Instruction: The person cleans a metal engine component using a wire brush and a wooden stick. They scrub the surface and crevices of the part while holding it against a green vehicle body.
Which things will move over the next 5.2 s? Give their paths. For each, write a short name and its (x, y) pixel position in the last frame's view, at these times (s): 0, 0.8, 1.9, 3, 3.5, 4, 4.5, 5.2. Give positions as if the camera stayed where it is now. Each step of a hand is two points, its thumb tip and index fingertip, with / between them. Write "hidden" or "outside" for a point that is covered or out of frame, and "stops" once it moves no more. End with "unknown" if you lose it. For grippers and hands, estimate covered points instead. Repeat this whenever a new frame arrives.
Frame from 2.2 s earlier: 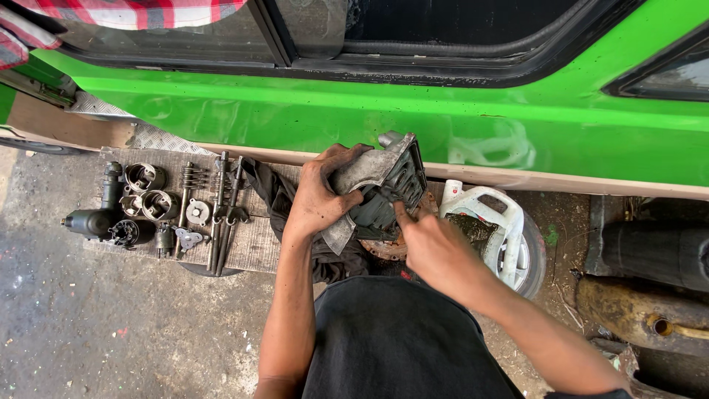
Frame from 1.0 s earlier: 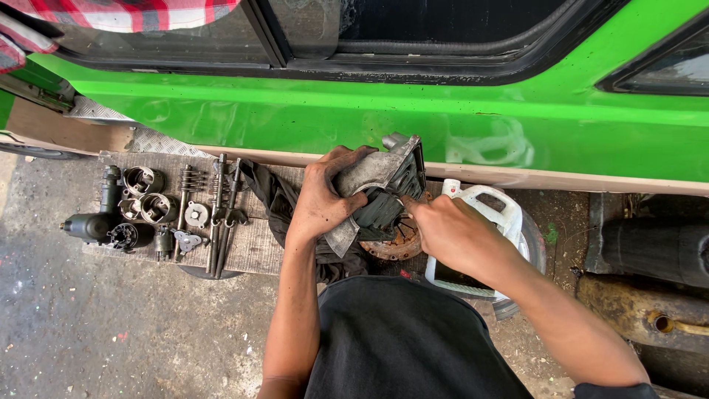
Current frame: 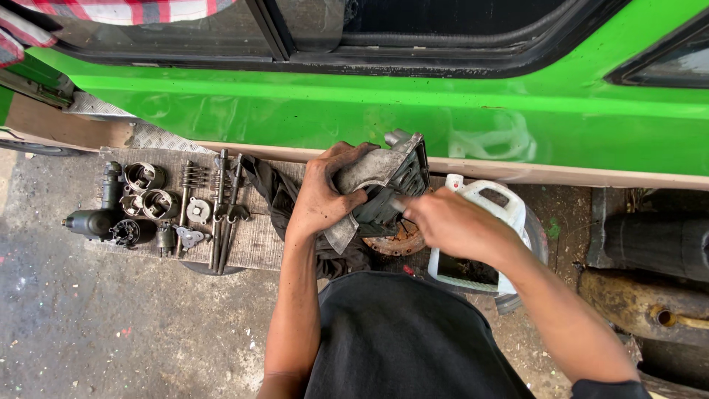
grey metal engine housing cover: (380, 186) (380, 184) (377, 172) (385, 181) (383, 183) (382, 181) (385, 181) (379, 176)
wooden-handled brush: (401, 205) (396, 204) (391, 200) (394, 187) (405, 204) (396, 210) (397, 226) (432, 214)
left hand: (363, 199)/(368, 147) (358, 195)/(363, 144) (359, 183)/(363, 139) (372, 184)/(370, 131) (369, 192)/(378, 140) (370, 196)/(379, 140) (369, 193)/(379, 138) (355, 179)/(346, 131)
right hand: (422, 226)/(407, 229) (421, 224)/(406, 205) (397, 220)/(401, 198) (434, 216)/(407, 185) (404, 216)/(403, 206) (395, 212)/(393, 212) (393, 219)/(386, 213) (443, 218)/(433, 218)

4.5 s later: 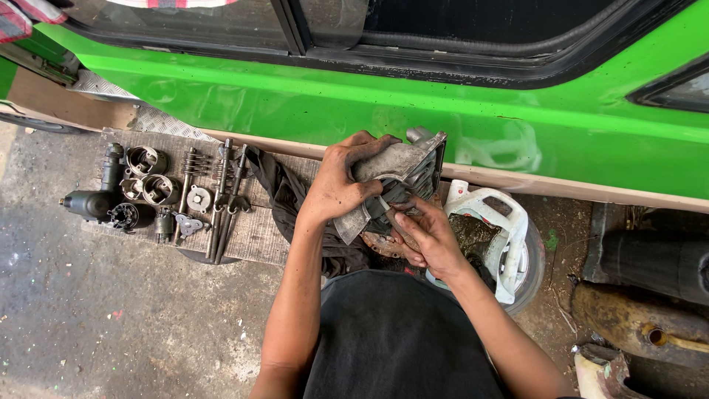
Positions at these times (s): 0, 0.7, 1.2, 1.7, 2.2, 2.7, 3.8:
wooden-handled brush: (401, 225) (436, 215) (425, 207) (452, 173) (504, 154) (506, 165) (473, 151)
left hand: (376, 190)/(390, 136) (363, 176)/(356, 127) (371, 162)/(352, 124) (382, 162)/(364, 123) (394, 171)/(378, 126) (402, 176)/(386, 131) (389, 161)/(368, 123)
right hand: (397, 218)/(391, 211) (448, 220)/(437, 220) (425, 222)/(426, 195) (446, 198)/(444, 166) (486, 132)/(475, 159) (494, 145)/(479, 175) (459, 129)/(450, 156)

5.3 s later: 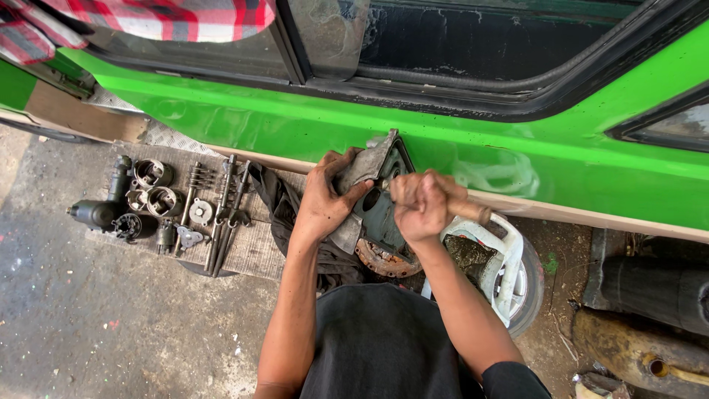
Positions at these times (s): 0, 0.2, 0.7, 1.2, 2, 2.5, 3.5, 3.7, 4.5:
wooden-handled brush: (443, 202) (456, 185) (459, 218) (449, 226) (411, 260) (396, 272) (379, 266) (383, 278) (382, 256)
left hand: (372, 185)/(354, 149) (376, 188)/(357, 150) (381, 191)/(361, 153) (378, 190)/(357, 154) (366, 200)/(355, 155) (366, 202)/(361, 155) (377, 196)/(382, 147) (375, 193)/(381, 145) (373, 181)/(376, 137)
right hand: (437, 180)/(428, 199) (445, 170)/(430, 181) (463, 197)/(450, 218) (449, 215)/(436, 231) (410, 250)/(395, 235) (384, 266)/(390, 246) (384, 254)/(383, 238) (389, 258)/(391, 242) (381, 247)/(379, 232)

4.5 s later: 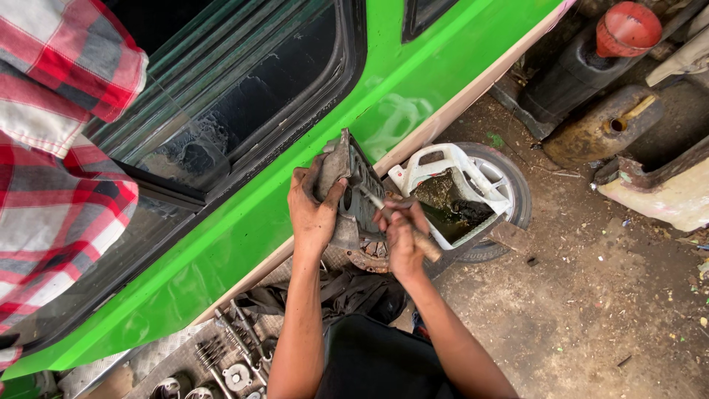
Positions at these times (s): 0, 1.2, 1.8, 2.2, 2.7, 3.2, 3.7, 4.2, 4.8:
grey metal engine housing cover: (350, 190) (343, 197) (361, 201) (382, 196) (381, 199) (382, 199) (383, 200) (380, 202) (386, 199)
wooden-handled brush: (401, 222) (411, 221) (481, 155) (437, 125) (437, 145) (431, 126) (455, 142) (442, 124) (451, 116)
left hand: (344, 181)/(318, 156) (342, 195)/(323, 161) (374, 208)/(351, 171) (390, 212)/(373, 175) (392, 212)/(371, 178) (390, 216)/(370, 180) (391, 218)/(373, 179) (388, 220)/(366, 184) (394, 216)/(372, 179)
right hand: (394, 216)/(383, 210) (402, 207)/(395, 208) (453, 143)/(445, 146) (409, 108)/(428, 144) (405, 123)/(418, 161) (406, 123)/(416, 161) (421, 114)/(436, 151) (419, 103)/(431, 138) (424, 105)/(435, 138)

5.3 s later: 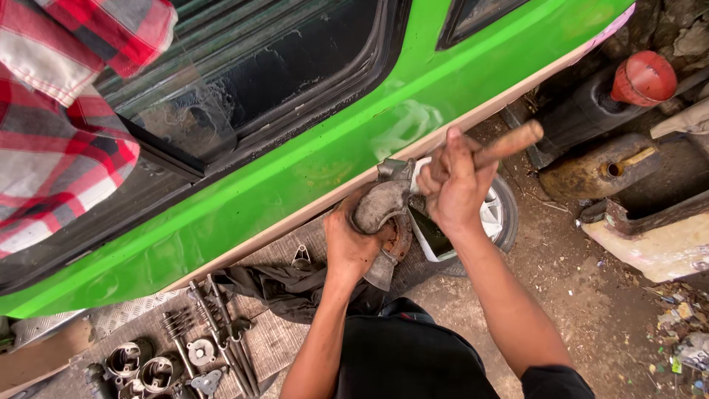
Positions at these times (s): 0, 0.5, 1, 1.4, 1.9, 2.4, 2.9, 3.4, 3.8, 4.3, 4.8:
wooden-handled brush: (479, 158) (469, 160) (476, 153) (480, 162) (486, 172) (499, 157) (492, 173) (490, 159) (495, 169) (494, 184) (496, 159)
right hand: (453, 131)/(457, 171) (447, 131)/(452, 171) (463, 131)/(463, 168) (464, 129)/(464, 166) (469, 130)/(468, 173) (504, 126)/(493, 166) (480, 129)/(477, 170) (483, 134)/(475, 171) (490, 138)/(484, 177) (477, 144)/(472, 180) (482, 137)/(478, 172)

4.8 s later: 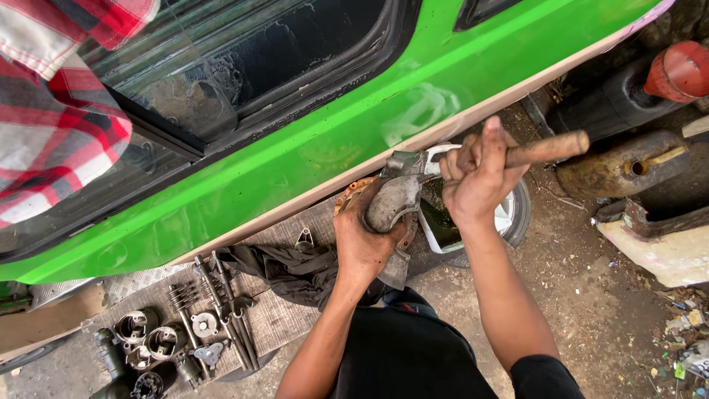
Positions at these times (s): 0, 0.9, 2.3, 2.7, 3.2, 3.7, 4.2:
grey metal engine housing cover: (395, 204) (398, 204) (403, 209) (405, 211) (409, 211) (403, 208) (401, 207)
wooden-handled brush: (507, 158) (503, 176) (480, 164) (473, 154) (476, 133) (507, 143) (500, 137)
left hand: (402, 227)/(384, 180) (404, 227)/(386, 181) (414, 234)/(392, 188) (419, 238)/(397, 190) (419, 238)/(397, 191) (410, 236)/(392, 187) (410, 233)/(392, 184)
right hand: (494, 133)/(487, 171) (483, 138)/(481, 182) (451, 143)/(450, 153) (448, 117)/(445, 164) (463, 102)/(460, 140) (514, 109)/(500, 82) (503, 96)/(493, 140)

